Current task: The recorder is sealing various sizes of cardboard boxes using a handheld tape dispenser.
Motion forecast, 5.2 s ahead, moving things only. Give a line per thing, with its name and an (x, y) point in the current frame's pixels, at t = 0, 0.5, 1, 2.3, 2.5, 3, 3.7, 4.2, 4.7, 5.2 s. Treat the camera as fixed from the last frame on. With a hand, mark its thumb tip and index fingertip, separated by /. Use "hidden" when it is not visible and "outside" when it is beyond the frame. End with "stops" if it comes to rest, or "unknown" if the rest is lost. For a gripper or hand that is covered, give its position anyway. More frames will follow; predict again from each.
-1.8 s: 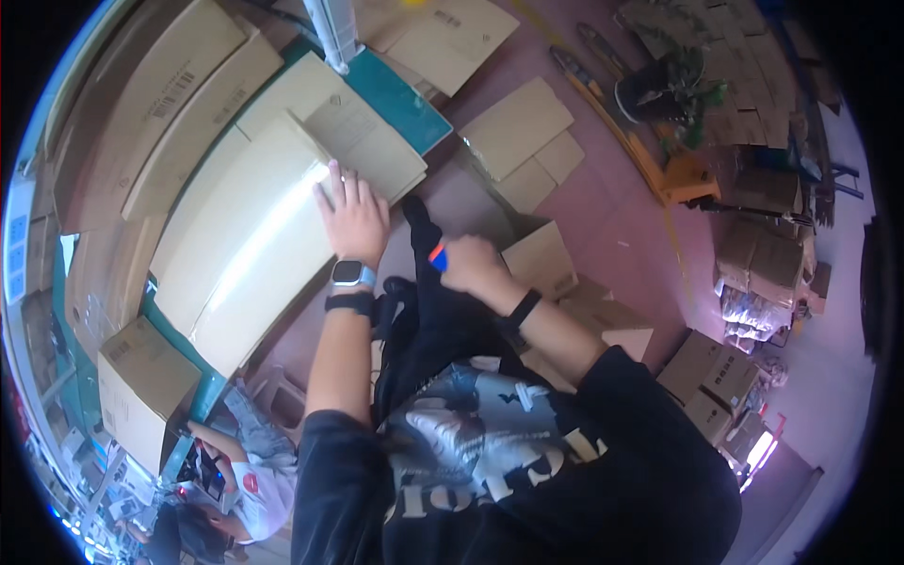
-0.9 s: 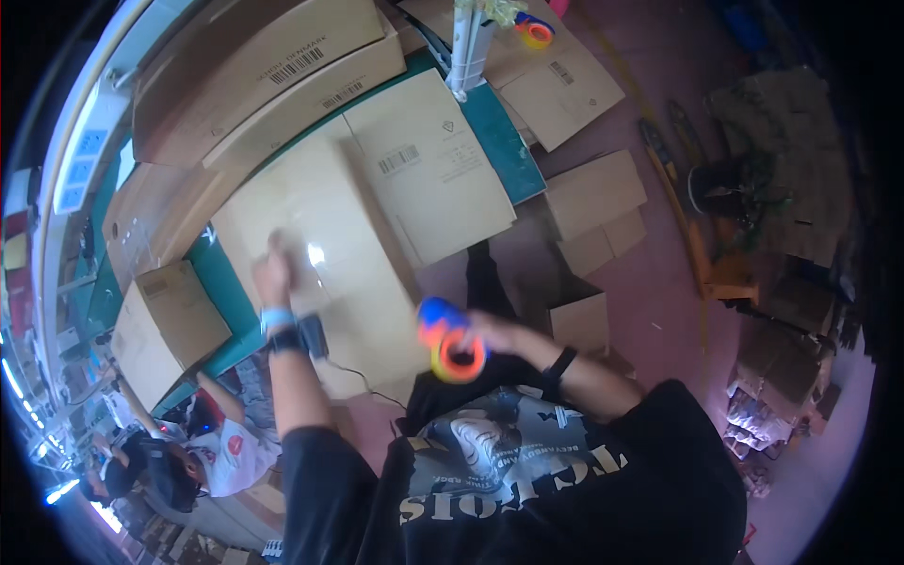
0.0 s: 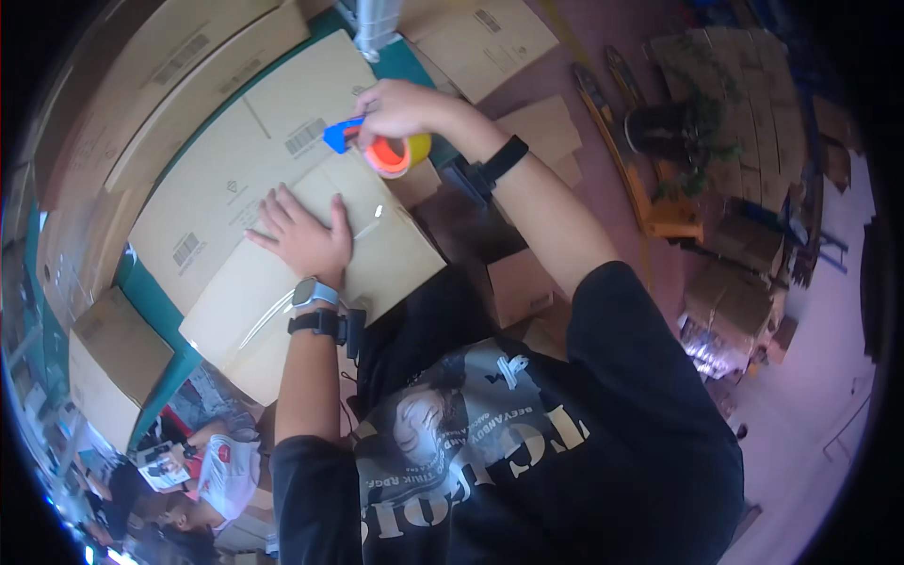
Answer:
blue and orange tape dispenser: (379, 147) (457, 285) (474, 314) (360, 208) (310, 224) (211, 291) (364, 219) (618, 214) (621, 202) (552, 157)
long cardboard box: (311, 275) (342, 293) (320, 288) (253, 293) (182, 285) (128, 285) (230, 257) (591, 207) (593, 202) (550, 180)
left hand: (339, 200)/(284, 185) (436, 271)/(443, 247) (428, 232)/(430, 207) (199, 340)/(210, 345) (121, 292)/(134, 298) (82, 227)/(79, 231) (150, 236)/(128, 243) (489, 192)/(472, 158) (523, 235)/(513, 226) (500, 237)/(497, 231)
right hand: (369, 143)/(365, 129) (462, 301)/(461, 278) (472, 314)/(474, 298) (353, 213)/(354, 189) (305, 233)/(307, 211) (203, 292)/(214, 277) (366, 216)/(366, 210) (621, 220)/(629, 207) (624, 203)/(626, 196) (554, 154)/(548, 155)

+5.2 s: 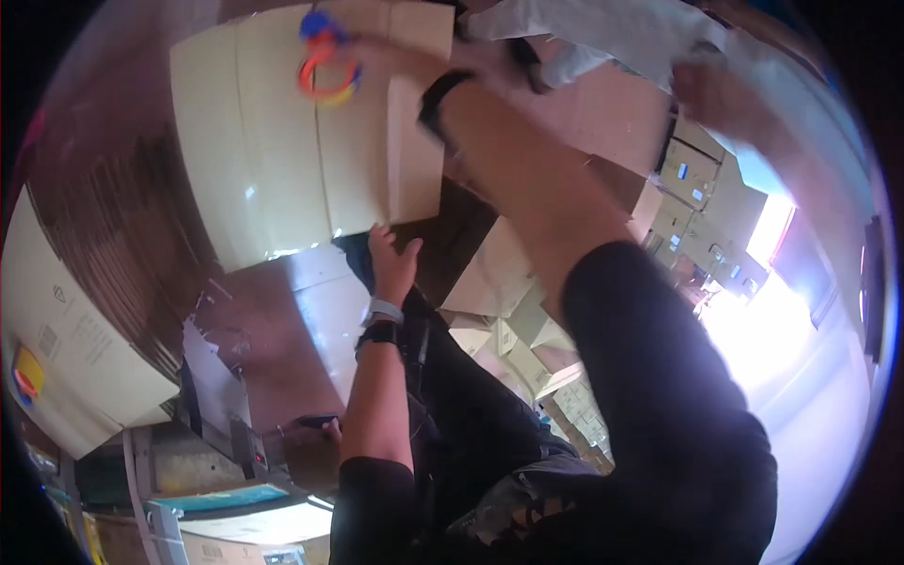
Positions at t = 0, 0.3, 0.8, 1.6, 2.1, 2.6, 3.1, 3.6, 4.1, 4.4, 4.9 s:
blue and orange tape dispenser: (326, 61) (291, 276) (379, 345) (376, 488) (390, 412) (287, 464) (262, 463) (232, 477) (225, 479) (233, 441) (331, 467)
long cardboard box: (261, 523) (261, 523) (261, 523) (280, 494) (278, 496) (269, 489) (269, 489) (269, 489) (269, 489) (269, 489) (279, 497)
left hand: (407, 240)/(397, 230) (343, 381)/(334, 375) (353, 487)/(347, 482) (350, 477)/(343, 482) (337, 487)/(326, 491) (320, 488)/(307, 496) (323, 484)/(317, 504) (314, 497)/(310, 500) (307, 491)/(298, 491) (336, 476)/(317, 493) (347, 489)/(322, 495)
right hand: (319, 63)/(321, 60) (290, 282)/(293, 276) (379, 354)/(375, 336) (377, 497)/(371, 479) (390, 422)/(386, 402) (296, 470)/(280, 456) (250, 468)/(269, 452) (241, 479)/(235, 462) (233, 475)/(232, 465) (246, 446)/(228, 433) (349, 472)/(310, 461)

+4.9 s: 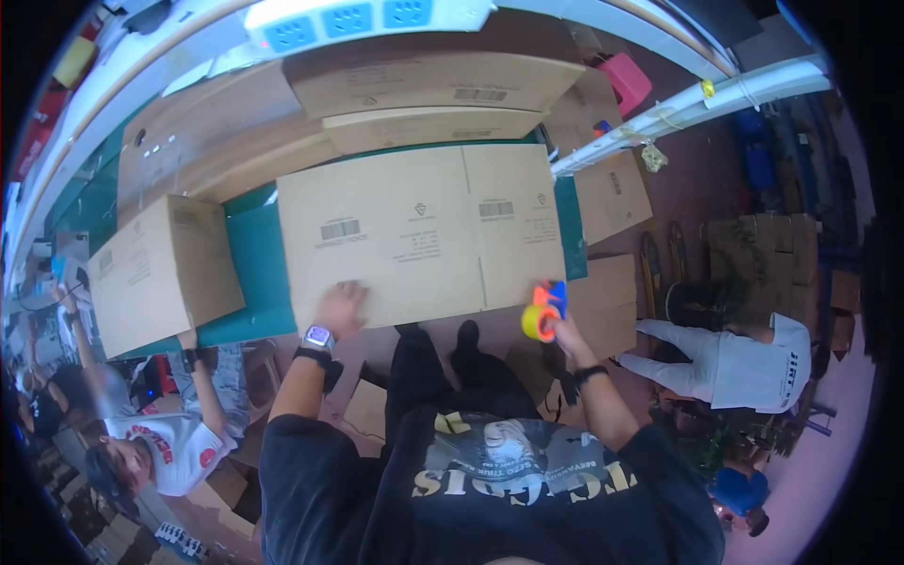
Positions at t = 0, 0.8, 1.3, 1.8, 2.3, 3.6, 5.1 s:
blue and orange tape dispenser: (545, 311) (555, 285) (555, 140) (515, 262) (520, 310) (514, 260) (450, 232)
long cardboard box: (421, 233) (416, 232) (398, 226) (430, 289) (446, 316) (419, 276) (408, 270)
left hand: (356, 314)/(357, 279) (325, 265)/(312, 261) (300, 332)/(287, 331) (331, 306)/(310, 290) (363, 337)/(371, 316) (359, 302)/(331, 291) (350, 292)/(300, 251)
right hand: (546, 323)/(543, 296) (551, 293)/(545, 273) (555, 153)/(526, 105) (515, 251)/(522, 235) (525, 294)/(538, 280) (527, 264)/(501, 255) (472, 250)/(450, 204)

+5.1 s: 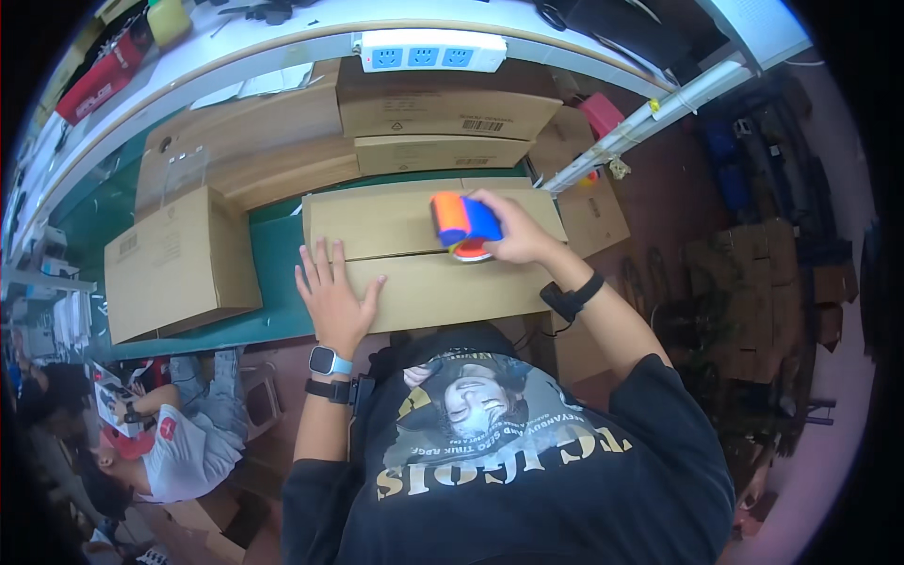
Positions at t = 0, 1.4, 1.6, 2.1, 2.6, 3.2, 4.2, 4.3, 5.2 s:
blue and orange tape dispenser: (465, 226) (393, 256) (385, 254) (577, 241) (584, 254) (560, 261) (555, 197) (552, 198) (575, 352)
long cardboard box: (431, 257) (430, 261) (452, 254) (458, 256) (551, 232) (541, 241) (534, 237) (528, 239) (496, 247)
left hand: (379, 277)/(339, 238) (291, 288)/(286, 287) (350, 295)/(320, 231) (334, 308)/(318, 234) (560, 240)/(555, 212) (549, 251)/(550, 214) (562, 293)/(548, 243) (565, 300)/(551, 246) (558, 308)/(575, 270)
right hand: (483, 241)/(465, 203) (431, 263)/(401, 232) (416, 270)/(381, 228) (588, 262)/(576, 237) (591, 276)/(582, 252) (556, 279)/(551, 270) (560, 186)/(549, 179) (557, 185)/(545, 179) (574, 357)/(581, 339)

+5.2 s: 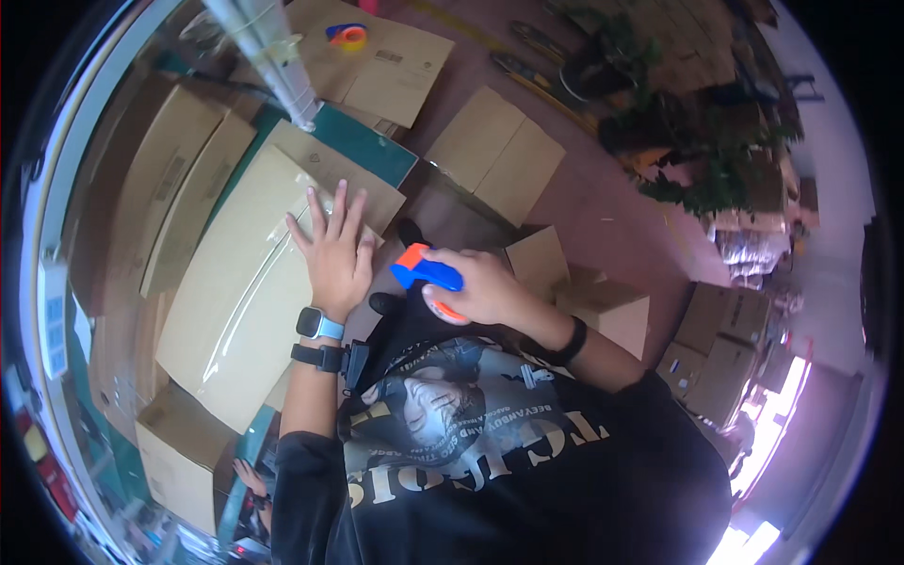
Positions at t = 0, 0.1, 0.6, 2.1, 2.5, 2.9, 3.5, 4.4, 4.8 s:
blue and orange tape dispenser: (431, 280) (414, 268) (454, 279) (352, 311) (321, 96) (315, 133) (482, 234) (495, 302) (501, 228)
long cardboard box: (254, 282) (260, 279) (250, 277) (242, 315) (287, 279) (294, 280) (302, 254) (274, 278) (302, 262)
left hand: (378, 246)/(356, 195) (380, 242)/(367, 202) (392, 233)/(367, 214) (198, 273)/(176, 300) (321, 229)/(272, 210) (332, 237)/(281, 212) (323, 227)/(279, 195) (394, 190)/(388, 178) (293, 151)/(283, 142)
right hand: (430, 290)/(432, 253) (417, 288)/(421, 254) (449, 287)/(450, 266) (339, 280)/(331, 293) (313, 80)/(309, 77) (290, 132)/(294, 131) (468, 236)/(461, 204) (487, 305)/(483, 288) (502, 229)/(505, 201)

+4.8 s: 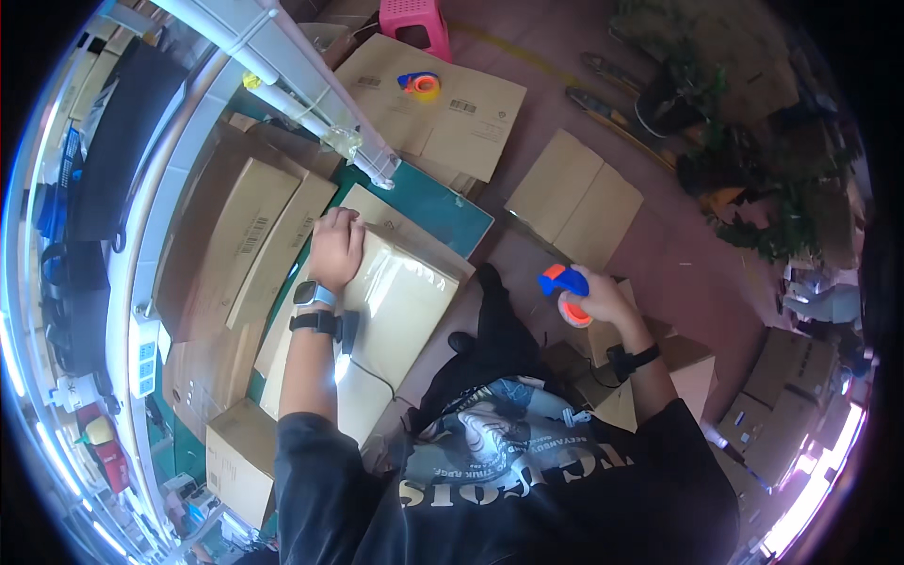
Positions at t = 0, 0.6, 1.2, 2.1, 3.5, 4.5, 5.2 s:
blue and orange tape dispenser: (566, 292) (403, 250) (427, 257) hidden (369, 289) (447, 312) (482, 268)
long cardboard box: (374, 325) (350, 353) (374, 332) (462, 259) (505, 538) hidden hidden
left hand: (365, 221)/(355, 209) (373, 272)/(329, 253) (299, 391)/(305, 391) (352, 369)/(354, 342) (516, 499)/(510, 493) (278, 450)/(277, 460) (256, 388)/(255, 396)
right hand: (566, 294)/(572, 264) (405, 244)/(399, 225) (434, 255)/(451, 231) (508, 156)/(481, 161) (360, 285)/(373, 296) (442, 307)/(454, 311) (479, 256)/(483, 267)

